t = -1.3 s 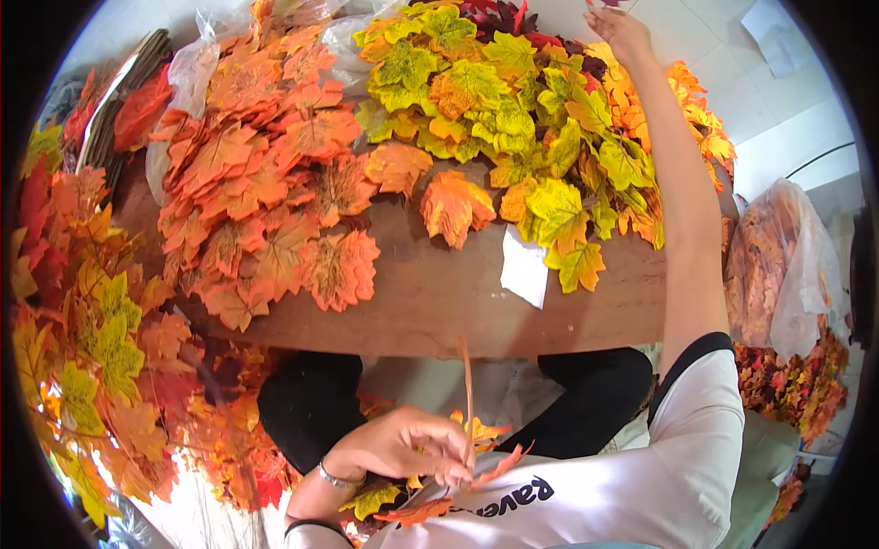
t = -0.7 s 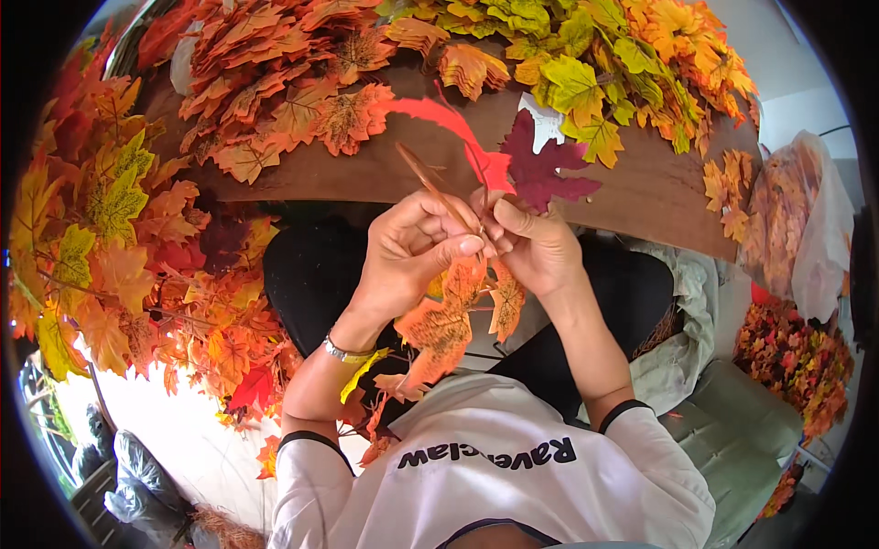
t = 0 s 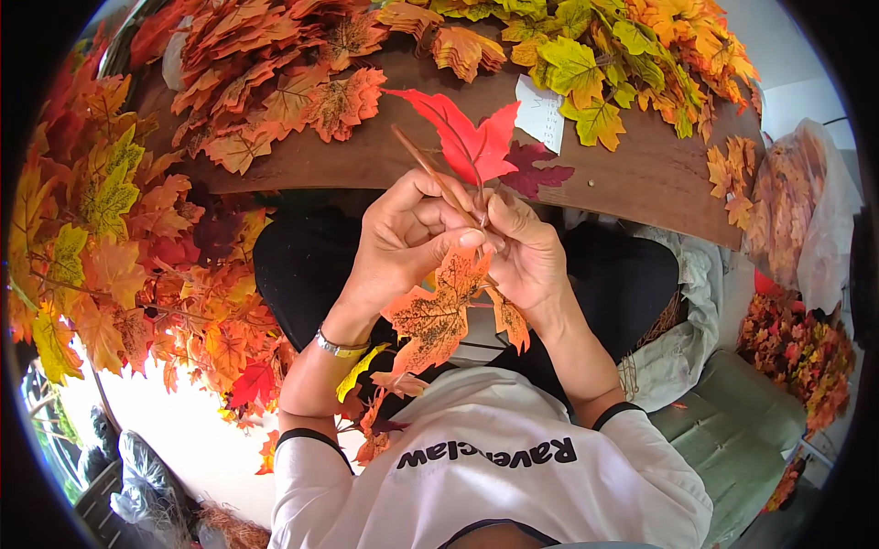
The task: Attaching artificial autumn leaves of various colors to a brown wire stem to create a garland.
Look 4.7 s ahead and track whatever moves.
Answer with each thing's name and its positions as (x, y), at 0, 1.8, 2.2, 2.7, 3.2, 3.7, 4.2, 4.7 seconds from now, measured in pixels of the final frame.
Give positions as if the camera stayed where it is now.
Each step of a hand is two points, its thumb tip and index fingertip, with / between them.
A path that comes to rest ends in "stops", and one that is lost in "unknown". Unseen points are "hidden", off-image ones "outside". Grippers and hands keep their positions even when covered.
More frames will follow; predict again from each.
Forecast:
brown wire garland stem: (474, 224) (461, 254) (475, 246) (470, 236) (488, 249) (477, 256) (477, 259) (484, 252)
red and burgundy leaf sprig: (483, 151) (500, 221) (508, 220) (500, 210) (491, 209) (488, 204) (485, 200) (481, 196)
small orange leaf sprig: (733, 167) (738, 165) (732, 162) (739, 113) (560, 165) (464, 149) (490, 186) (528, 186)
left hand: (474, 235)/(459, 205) (461, 244)/(464, 232) (473, 238)/(474, 224) (470, 235)/(472, 221) (481, 226)/(477, 209) (470, 226)/(460, 205) (470, 226)/(461, 202) (461, 217)/(468, 210)
right hand: (508, 200)/(488, 203) (740, 173)/(735, 172) (727, 128)/(727, 124) (748, 128)/(750, 124) (599, 202)/(572, 165) (502, 193)/(486, 198) (498, 211)/(479, 202) (618, 123)/(615, 109)

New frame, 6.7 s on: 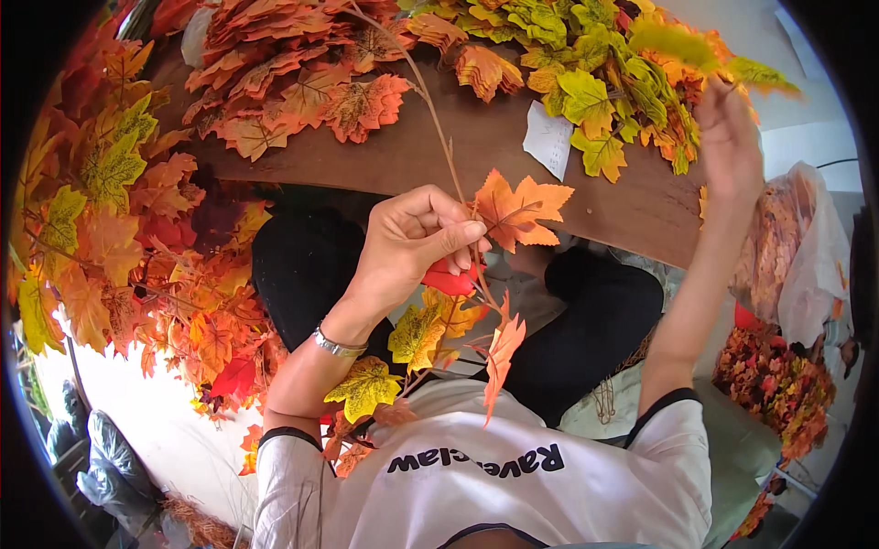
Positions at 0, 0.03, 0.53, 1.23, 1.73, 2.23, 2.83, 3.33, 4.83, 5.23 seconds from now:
brown wire garland stem: (477, 261) (474, 262) (472, 271) (466, 270) (464, 273) (464, 274) (474, 288) (450, 244) (404, 371) (459, 380)
red and burgundy leaf sprig: (450, 277) (448, 278) (443, 287) (430, 299) (425, 302) (428, 303) (437, 314) (434, 307) (304, 461) hidden
yellow-green speckled leaf sprig: (707, 58) (693, 74) (453, 163) (456, 181) (489, 152) (457, 170) (482, 227) (489, 236) (384, 406) (436, 448)
left hand: (476, 226)/(465, 233) (476, 227)/(467, 231) (474, 230)/(465, 233) (470, 230)/(463, 232) (470, 227)/(463, 232) (470, 229)/(461, 235) (451, 260)/(453, 230) (423, 195)/(449, 174) (412, 371)/(415, 356) (446, 397)/(458, 380)
right hand: (736, 104)/(729, 87) (722, 116)/(705, 99) (500, 188)/(482, 194) (491, 198)/(471, 203) (496, 199)/(478, 206) (492, 211)/(480, 215) (489, 254)/(489, 223) (492, 285)/(481, 241) (497, 148)/(490, 146) (410, 71)/(411, 65)

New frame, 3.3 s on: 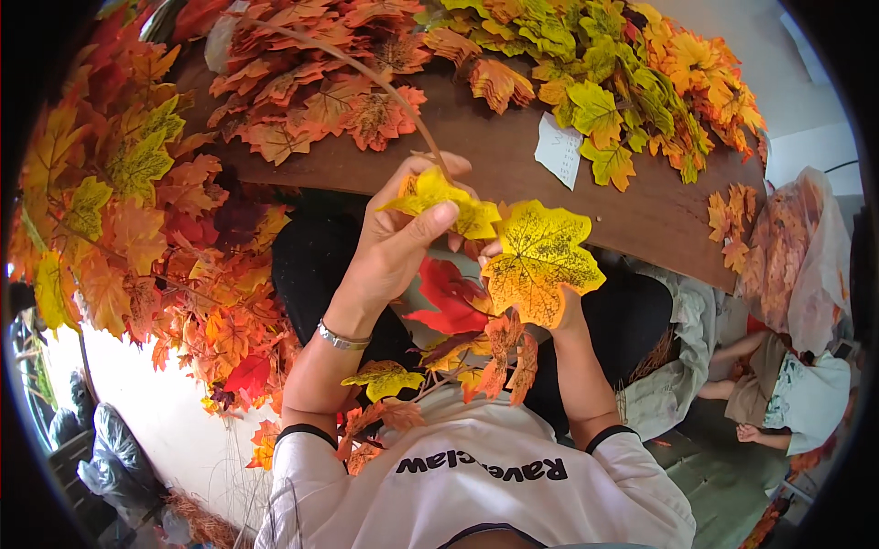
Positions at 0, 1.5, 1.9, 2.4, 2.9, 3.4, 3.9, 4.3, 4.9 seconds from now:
brown wire garland stem: (464, 247) (417, 369) (470, 377) (453, 365) (456, 363) (453, 364) (427, 294) (456, 273) (476, 280)
red and burgundy leaf sprig: (448, 305) (314, 454) hidden hidden hidden hidden (325, 453) (365, 454) (412, 448)
yellow-green speckled leaf sprig: (501, 240) (396, 403) (445, 442) (432, 424) (436, 422) (434, 422) (451, 372) (483, 335) (506, 341)
coral speckled leaf sprig: hidden (397, 55) (397, 55) (382, 58) (377, 58) (387, 29) (475, 124) (515, 208) (513, 199)
left hand: (440, 199)/(463, 180) (425, 369)/(428, 355) (456, 392)/(469, 377) (450, 379)/(460, 366) (455, 378)/(465, 364) (457, 376)/(464, 364) (442, 284)/(443, 274) (461, 245)/(460, 236) (483, 251)/(486, 244)
right hand: (503, 288)/(493, 246) (510, 158)/(503, 156) (427, 83)/(429, 77) (411, 80)/(396, 71) (403, 96)/(374, 82) (400, 47)/(390, 37) (523, 128)/(496, 121) (512, 221)/(510, 210) (519, 239)/(505, 226)

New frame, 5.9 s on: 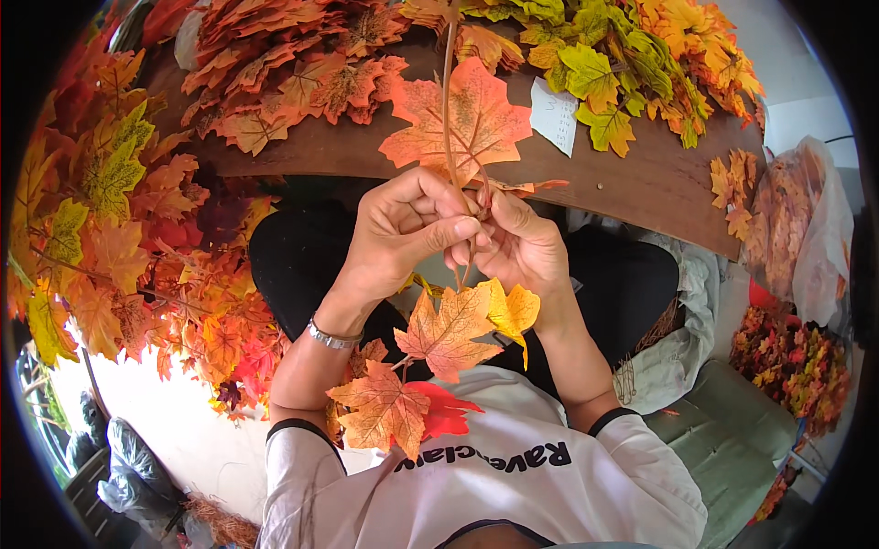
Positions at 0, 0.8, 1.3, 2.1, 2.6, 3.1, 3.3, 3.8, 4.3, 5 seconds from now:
brown wire garland stem: (464, 261) (464, 262) (455, 251) (418, 262) (412, 255) (425, 262) (424, 262) (420, 262) (435, 294) (452, 270)
red and burgundy leaf sprig: (442, 409) (440, 409) (436, 398) (399, 424) (388, 421) (396, 423) (396, 424) (393, 425) (422, 415) (415, 426)
yellow-green speckled leaf sprig: (508, 310) (510, 310) (498, 298) (461, 343) (453, 340) (463, 342) (462, 342) (455, 343) (474, 323) (485, 346)
coral speckled leaf sprig: (464, 130) (497, 156) (516, 162) (431, 206) (435, 186) (449, 186) (447, 186) (443, 187) (432, 221) (417, 266)
orange-yellow leaf sprig: (488, 47) (488, 47) (488, 47) (488, 47) (465, 40) (472, 21) (467, 22) outside (413, 186) (435, 116)
left hand: (467, 223)/(459, 217) (468, 221)/(455, 214) (470, 218)/(469, 201) (416, 227)/(401, 212) (415, 206)/(398, 202) (427, 204)/(412, 199) (427, 205)/(412, 200) (422, 206)/(411, 199) (423, 192)/(427, 178) (440, 201)/(433, 199)
right hand: (502, 195)/(478, 197) (500, 210)/(477, 206) (488, 224)/(475, 208) (484, 25)/(487, 22) (463, 34)/(466, 29) (474, 9)/(482, 9) (475, 11)/(480, 11) outside (480, 150)/(470, 124) (479, 159)/(450, 174)

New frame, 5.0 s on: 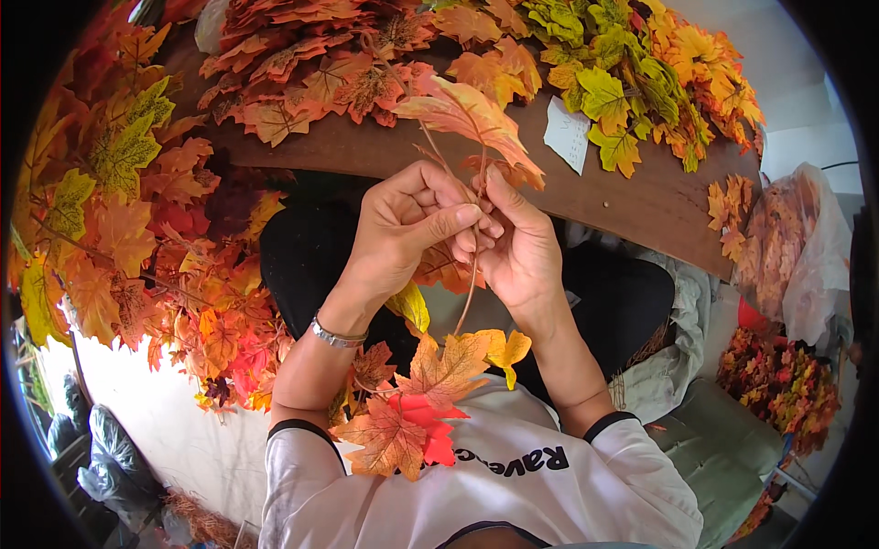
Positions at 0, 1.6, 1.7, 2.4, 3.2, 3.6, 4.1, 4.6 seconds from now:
brown wire garland stem: (474, 274) (467, 270) (466, 269) (439, 276) (429, 329) (455, 309) (441, 298) (462, 287)
red and burgundy leaf sprig: (433, 425) (428, 425) (428, 425) (416, 437) (350, 424) (365, 434) (379, 435) (412, 438)
yellow-green speckled leaf sprig: (504, 349) (498, 346) (498, 348) (462, 364) (366, 366) (382, 364) (389, 364) (412, 355)
coral speckled leaf sprig: (446, 268) (446, 266) (446, 266) (415, 282) (374, 322) (384, 314) (396, 305) (415, 306)
orange-yellow leaf sprig: (474, 126) (482, 148) (484, 144) (436, 187) (485, 308) (507, 266) (490, 221) (484, 236)
coral speckled leaf sprig: (386, 87) (386, 87) (386, 87) (386, 87) (371, 84) (377, 72) outside (482, 118)
left hand: (470, 208)/(461, 205) (463, 200)/(458, 190) (462, 200)/(458, 190) (414, 212)/(413, 202) (442, 301)/(449, 289) (454, 250)/(482, 231) (452, 226)/(444, 219) (478, 218)/(453, 198)
right hand: (506, 171)/(477, 183) (490, 197)/(482, 196) (487, 203)/(482, 198) (465, 201)/(432, 204) (409, 66)/(393, 60) (410, 58)/(391, 50) (470, 6)/outside (502, 173)/(489, 164)

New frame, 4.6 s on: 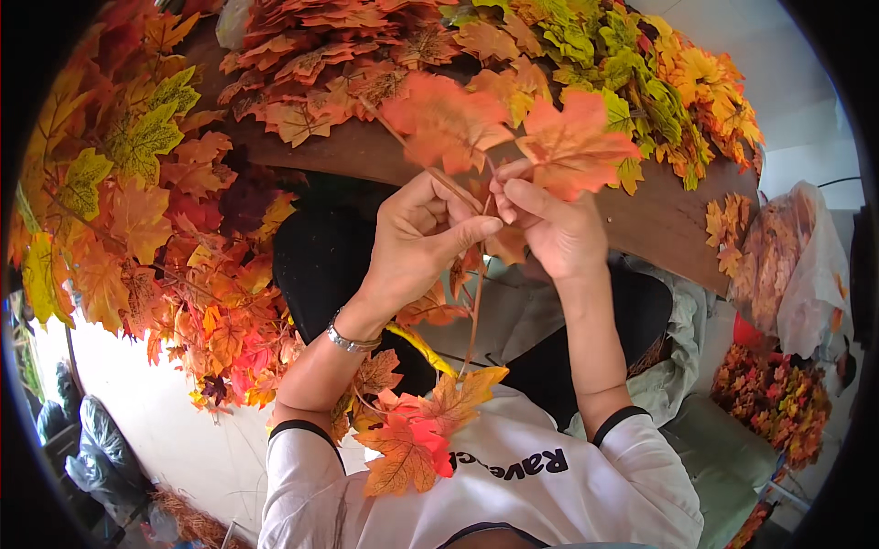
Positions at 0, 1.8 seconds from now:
orange-yellow leaf sprig: (500, 244) (480, 280)
coral speckled leaf sprig: (505, 135) (513, 182)
right hand: (520, 186)/(507, 178) (496, 226)/(489, 215)

